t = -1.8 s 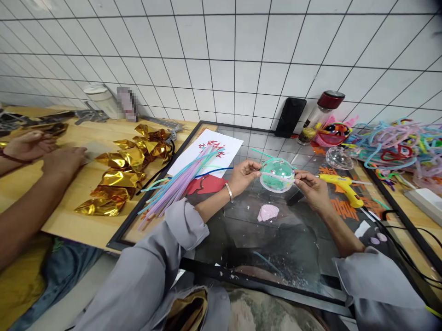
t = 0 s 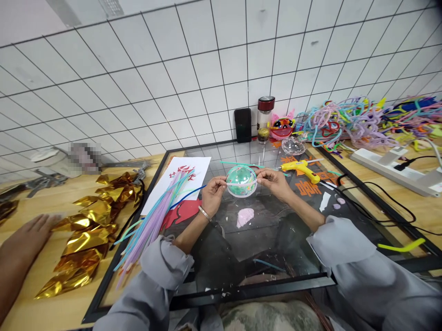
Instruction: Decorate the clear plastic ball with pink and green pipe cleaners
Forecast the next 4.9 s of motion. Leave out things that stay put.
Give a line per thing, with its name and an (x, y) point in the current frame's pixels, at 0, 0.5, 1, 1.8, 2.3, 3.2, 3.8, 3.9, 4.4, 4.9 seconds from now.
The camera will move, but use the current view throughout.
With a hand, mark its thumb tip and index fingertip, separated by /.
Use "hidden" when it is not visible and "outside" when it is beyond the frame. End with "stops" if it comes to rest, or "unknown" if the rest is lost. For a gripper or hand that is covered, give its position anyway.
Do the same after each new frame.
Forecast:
pale pink pipe cleaner loop: (242, 188) (241, 188) (242, 189) (242, 188) (242, 186) (248, 194) stops
left hand: (226, 185)/(224, 186) (225, 185)/(224, 185) (225, 185)/(225, 186) (225, 186)/(225, 186) (225, 184)/(224, 183) (249, 193)/(254, 194) (251, 193)/(255, 197) (252, 195)/(256, 197) (251, 194)/(251, 202) (249, 197)/(253, 201)
right hand: (256, 180)/(259, 183) (256, 180)/(258, 183) (256, 180)/(258, 183) (256, 180)/(258, 182) (257, 179)/(260, 181) (252, 187)/(255, 189) (254, 185)/(260, 181) (254, 185)/(261, 180) (256, 182)/(255, 179) (252, 193)/(250, 197)

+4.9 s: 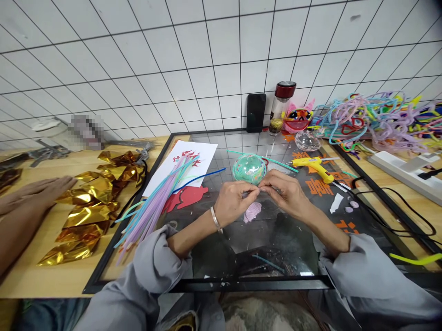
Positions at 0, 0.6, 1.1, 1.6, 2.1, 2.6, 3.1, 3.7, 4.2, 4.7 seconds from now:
pale pink pipe cleaner loop: (257, 190) (254, 181) (253, 176) stops
left hand: (258, 191)/(261, 195) (249, 184)/(250, 186) (237, 178)/(235, 177) (235, 180)/(229, 178) (234, 173)/(232, 175) (236, 175)/(234, 174) (237, 176)/(233, 175) stops
right hand: (262, 187)/(259, 191) (274, 173)/(276, 178) (272, 176)/(275, 180) (270, 177)/(271, 180) (269, 174)/(271, 176) (268, 174)/(269, 176) (268, 175)/(269, 177) (269, 173)/(270, 176) (267, 174)/(269, 176) (264, 175)/(268, 177)

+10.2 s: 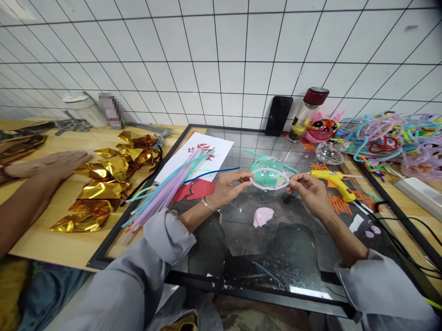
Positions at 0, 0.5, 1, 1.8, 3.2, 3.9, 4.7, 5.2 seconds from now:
pale pink pipe cleaner loop: (270, 180) (270, 180) (270, 181) (271, 182) (269, 180) (270, 181) (267, 168) (271, 180)
left hand: (252, 184)/(254, 176) (249, 183)/(251, 182) (249, 184)/(253, 183) (247, 181)/(250, 185) (252, 176)/(250, 174) (254, 178)/(249, 175) (250, 167)/(248, 164) (254, 179)/(249, 176)
right hand: (289, 181)/(291, 185) (290, 181)/(292, 183) (289, 182)/(292, 184) (292, 180)/(295, 183) (289, 183)/(287, 184) (291, 181)/(292, 183) (285, 167)/(288, 172) (289, 182)/(291, 185)

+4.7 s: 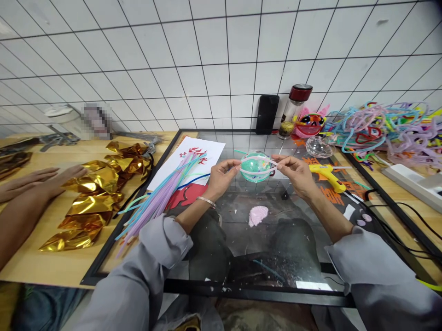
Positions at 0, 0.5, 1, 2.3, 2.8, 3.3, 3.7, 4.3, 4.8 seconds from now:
pale pink pipe cleaner loop: (258, 166) (262, 178) (262, 179) (262, 184) (259, 185) (258, 186) (261, 189) (261, 187) (268, 204)
left hand: (241, 167)/(240, 164) (246, 179)/(242, 176) (245, 178)/(241, 171) (245, 180)/(243, 180) (245, 181)/(240, 179) (243, 181)/(239, 178) (246, 182)/(243, 182) (245, 182)/(241, 180) (264, 199)/(267, 194)
right hand: (275, 165)/(279, 169) (280, 179)/(283, 181) (282, 178)/(284, 181) (282, 180)/(283, 181) (278, 182)/(281, 182) (277, 183)/(280, 184) (279, 185)/(282, 187) (279, 184)/(284, 187) (278, 196)/(283, 203)

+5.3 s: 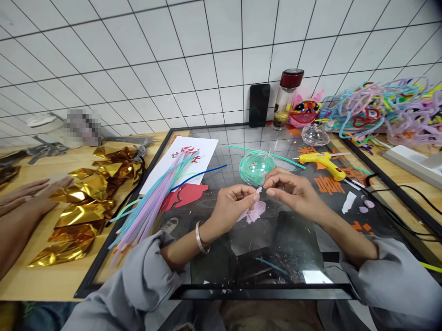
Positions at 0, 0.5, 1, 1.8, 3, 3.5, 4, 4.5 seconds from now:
pale pink pipe cleaner loop: (253, 201) (249, 205) (249, 206) (248, 206) (245, 214) stops
yellow hot glue gun: (323, 161) (323, 161) (323, 161) (323, 161) (297, 162) stops
left hand: (263, 196)/(257, 200) (260, 194)/(256, 199) (261, 194)/(257, 200) (259, 196)/(256, 199) (255, 187)/(249, 190) stops
right hand: (266, 191)/(268, 194) (258, 195)/(260, 196) (253, 201)/(257, 207) (277, 176)/(276, 180) (294, 173)/(305, 166) (294, 173)/(303, 168) stops

